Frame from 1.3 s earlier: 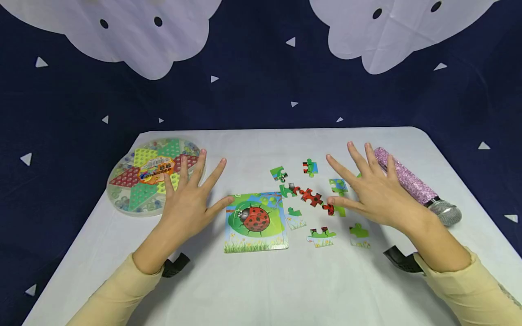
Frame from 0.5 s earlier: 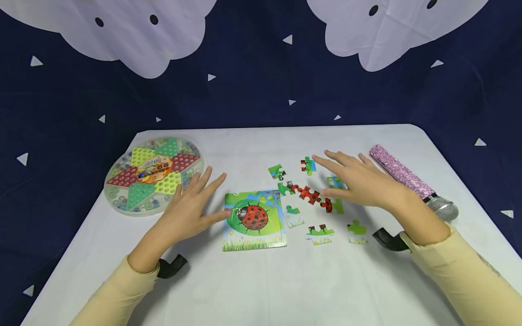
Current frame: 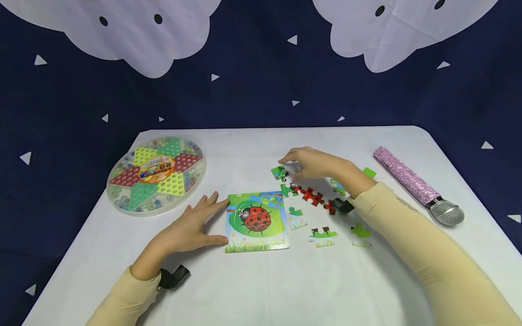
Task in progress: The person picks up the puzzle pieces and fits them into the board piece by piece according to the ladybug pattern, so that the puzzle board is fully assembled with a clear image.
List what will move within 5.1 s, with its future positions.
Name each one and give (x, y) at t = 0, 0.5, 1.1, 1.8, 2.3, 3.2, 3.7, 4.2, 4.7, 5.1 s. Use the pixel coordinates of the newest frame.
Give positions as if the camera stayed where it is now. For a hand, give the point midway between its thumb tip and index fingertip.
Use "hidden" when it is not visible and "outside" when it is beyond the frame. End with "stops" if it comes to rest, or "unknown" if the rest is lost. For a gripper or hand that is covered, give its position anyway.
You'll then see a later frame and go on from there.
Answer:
green puzzle corner piece with ladybug antenna: (279, 172) (279, 173) (280, 173) (267, 188) (254, 202) (235, 203) stops
right hand: (286, 172) (282, 174) (282, 175) (271, 189) (260, 202) (244, 209) (243, 209) (242, 210) (241, 210) (247, 194)

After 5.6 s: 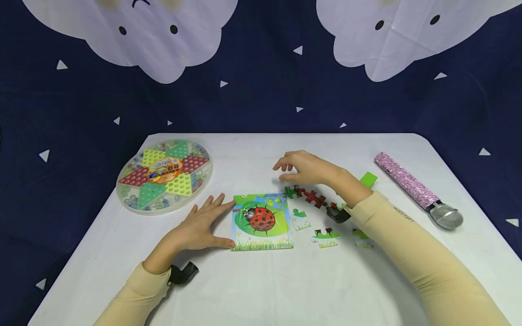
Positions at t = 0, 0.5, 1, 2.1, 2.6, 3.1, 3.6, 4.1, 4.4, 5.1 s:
right hand: (278, 175) (299, 163) (312, 160) (312, 168) (311, 168) (309, 168) (307, 170) (309, 170) (309, 172) (306, 176)

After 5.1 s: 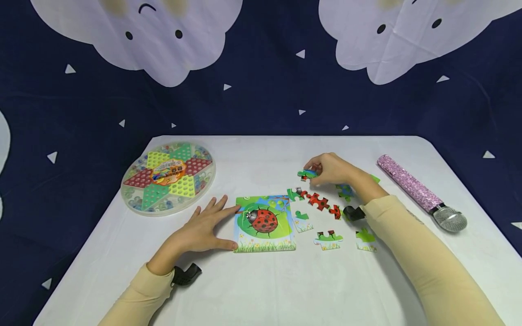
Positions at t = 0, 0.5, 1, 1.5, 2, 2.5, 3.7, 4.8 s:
blue, green and red puzzle edge piece: (308, 175) (295, 180) (284, 189) (274, 198) (268, 203) (264, 204) stops
right hand: (308, 178) (297, 182) (285, 190) (274, 201) (266, 209) (261, 211) (260, 209) (266, 203)

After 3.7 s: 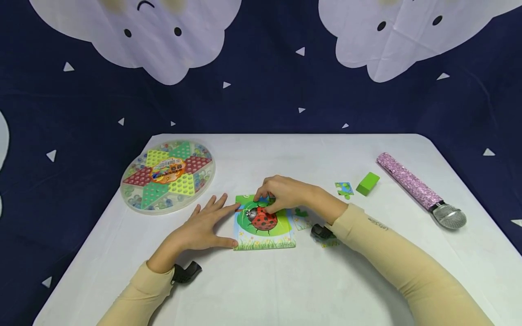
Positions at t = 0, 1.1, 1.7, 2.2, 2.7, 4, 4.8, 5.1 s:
blue puzzle corner piece with green leaves: (344, 189) (344, 189) (344, 189) (344, 189) (344, 187) (344, 187) (340, 185) (334, 185)
right hand: (259, 208) (266, 201) (292, 190) (324, 185) (340, 188) (344, 190) (337, 189) (333, 187)

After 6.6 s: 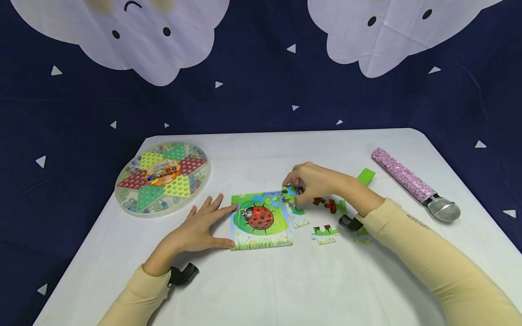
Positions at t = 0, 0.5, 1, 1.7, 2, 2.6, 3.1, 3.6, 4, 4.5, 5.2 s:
blue puzzle corner piece with green leaves: (290, 193) (280, 199) stops
right hand: (292, 194) (282, 201) (275, 204) (274, 205) (274, 205) (274, 192) (291, 182) (292, 191) stops

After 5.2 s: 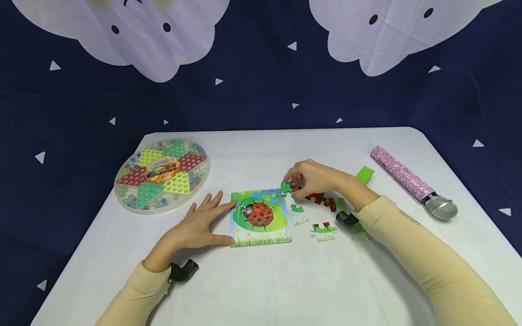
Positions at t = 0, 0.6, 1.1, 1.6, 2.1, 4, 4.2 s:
green puzzle piece with ladybug face: (289, 187) (278, 196) (263, 204) (251, 215) (243, 217) stops
right hand: (289, 191) (280, 199) (268, 207) (256, 216) (247, 220) stops

